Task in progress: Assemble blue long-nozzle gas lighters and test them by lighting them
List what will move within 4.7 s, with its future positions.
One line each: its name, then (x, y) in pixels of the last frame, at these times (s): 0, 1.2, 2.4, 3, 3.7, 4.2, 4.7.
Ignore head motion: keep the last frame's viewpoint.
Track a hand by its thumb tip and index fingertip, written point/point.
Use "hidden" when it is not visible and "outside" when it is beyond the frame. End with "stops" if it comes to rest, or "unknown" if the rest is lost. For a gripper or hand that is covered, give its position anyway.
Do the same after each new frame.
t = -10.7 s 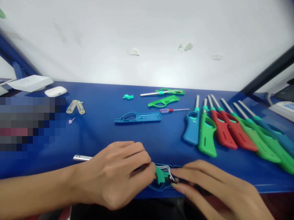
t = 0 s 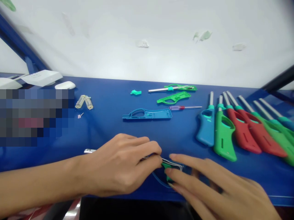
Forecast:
open blue lighter with green trigger and white wires: (163, 168) (164, 167) (166, 170) (169, 172) (169, 172) (170, 173) (172, 174)
left hand: (157, 155)/(154, 165) (154, 156)/(161, 163) (162, 163)/(164, 165) (165, 163)/(164, 166) (166, 164)/(165, 167) (169, 168)/(167, 165) (169, 168)/(165, 167)
right hand: (194, 182)/(166, 176) (181, 176)/(164, 174) (175, 178)/(168, 178) (177, 178)/(170, 166) (178, 180)/(170, 165) (191, 179)/(174, 163) (202, 175)/(184, 156)

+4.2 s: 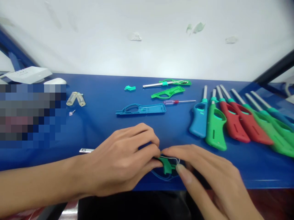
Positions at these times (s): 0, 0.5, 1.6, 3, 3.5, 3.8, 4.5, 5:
right hand: (181, 169)/(165, 155) (192, 164)/(175, 147) (199, 149)/(183, 150) (181, 172)/(183, 171) (181, 173)/(183, 173) (182, 173)/(183, 174) (180, 172)/(184, 168) (174, 173)/(169, 157)

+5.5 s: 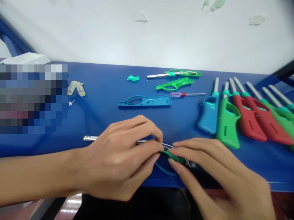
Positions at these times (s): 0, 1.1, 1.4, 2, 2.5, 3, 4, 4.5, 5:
open blue lighter with green trigger and white wires: (165, 157) (165, 155) (167, 155) (167, 156) (168, 157) (171, 157) (172, 158) (173, 156) (178, 157)
assembled green long-nozzle lighter: (227, 123) (227, 123) (227, 123) (223, 119) stops
left hand: (155, 151)/(162, 154) (156, 150)/(163, 153) (160, 152)/(165, 156) (162, 151)/(166, 154) (163, 151)/(169, 153) (165, 158)/(169, 159) (167, 156)/(175, 155) (169, 154)/(176, 159) (172, 156)/(179, 163)
right hand: (178, 162)/(172, 157) (173, 164)/(166, 165) (174, 164)/(167, 164) (176, 158)/(179, 143) (179, 160)/(179, 146) (180, 161)/(178, 145) (182, 162)/(175, 146) (177, 159)/(170, 142) (182, 160)/(172, 144)

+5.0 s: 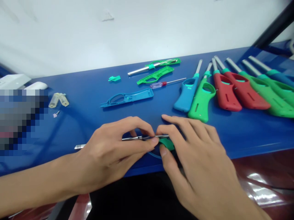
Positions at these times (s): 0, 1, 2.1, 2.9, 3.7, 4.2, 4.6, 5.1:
open blue lighter with green trigger and white wires: (158, 143) (156, 145) (153, 143) stops
left hand: (149, 143)/(159, 149) (148, 155)/(154, 153) (143, 147)/(148, 153) (140, 144)/(147, 154) (141, 146)/(150, 151) (138, 145)/(148, 153) stops
right hand: (164, 145)/(155, 133) (166, 147)/(159, 136) (167, 145)/(157, 140) (168, 147)/(155, 141) (163, 143)/(154, 138) (165, 144)/(153, 139) (166, 145)/(154, 141) (167, 145)/(153, 142)

